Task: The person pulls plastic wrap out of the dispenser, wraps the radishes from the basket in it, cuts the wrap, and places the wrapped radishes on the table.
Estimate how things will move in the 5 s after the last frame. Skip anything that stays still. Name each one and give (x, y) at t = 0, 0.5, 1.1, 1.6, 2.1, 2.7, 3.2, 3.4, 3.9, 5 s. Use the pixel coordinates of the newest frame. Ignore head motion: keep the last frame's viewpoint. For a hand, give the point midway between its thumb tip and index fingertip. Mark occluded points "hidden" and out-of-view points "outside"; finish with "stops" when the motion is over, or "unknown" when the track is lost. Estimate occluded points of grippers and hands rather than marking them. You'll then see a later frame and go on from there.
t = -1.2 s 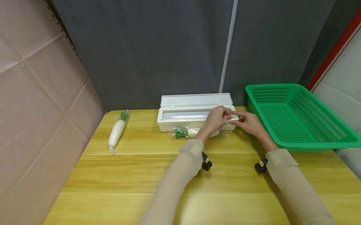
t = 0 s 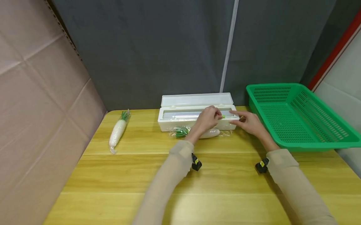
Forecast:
small green slide cutter: (223, 116) (216, 116) (208, 117) (203, 117) (201, 117) (199, 117) (198, 117) (198, 117) (192, 117) (178, 118)
left hand: (222, 117) (214, 117) (207, 117) (202, 117) (199, 117) (197, 117) (196, 117) (196, 117) (190, 118) (176, 118)

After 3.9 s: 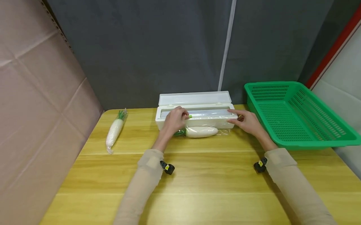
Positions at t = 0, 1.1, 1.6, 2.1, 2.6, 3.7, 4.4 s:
small green slide cutter: (190, 116) (176, 117) (166, 118) (163, 118) (160, 118) stops
left hand: (188, 117) (174, 117) (165, 118) (161, 118) (157, 118) (160, 117) (168, 118)

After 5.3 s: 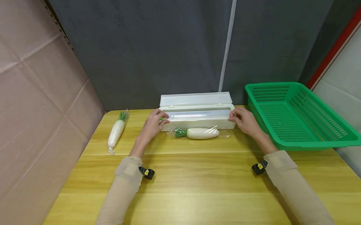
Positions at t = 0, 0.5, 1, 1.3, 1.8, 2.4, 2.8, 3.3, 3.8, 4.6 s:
left hand: (168, 120) (168, 120) (168, 122) (168, 124) (169, 130) (169, 136) (170, 137) (171, 136) (171, 134) (178, 134)
right hand: (231, 118) (231, 119) (231, 120) (231, 122) (230, 126) (229, 132) (227, 134) (227, 133) (228, 130) (222, 133)

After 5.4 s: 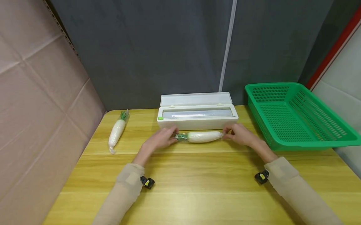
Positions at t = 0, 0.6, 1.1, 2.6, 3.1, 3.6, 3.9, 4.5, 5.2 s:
white radish in clear plastic wrap: (200, 137) (202, 128) (202, 121) (201, 121) (200, 119) (203, 120) (204, 122) (203, 115) (193, 114)
left hand: (178, 138) (177, 130) (172, 121) (166, 118) (168, 117) (172, 116) (173, 114) (172, 113) (189, 116)
right hand: (224, 137) (228, 127) (231, 120) (235, 117) (231, 116) (220, 122) (218, 124) (216, 119) (206, 120)

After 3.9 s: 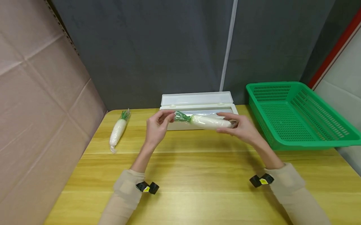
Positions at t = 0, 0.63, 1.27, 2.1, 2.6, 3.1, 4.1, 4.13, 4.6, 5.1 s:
white radish in clear plastic wrap: (205, 121) (203, 114) (194, 114) (184, 112) (174, 112) (163, 116) (145, 123) (144, 124) (138, 127) hidden
left hand: (173, 114) (173, 112) (190, 115) (182, 108) (171, 107) (161, 109) (143, 118) (143, 119) (136, 123) unknown
right hand: (218, 123) (217, 119) (207, 120) (197, 122) (199, 124) (204, 125) (217, 126) (218, 126) (221, 127) unknown

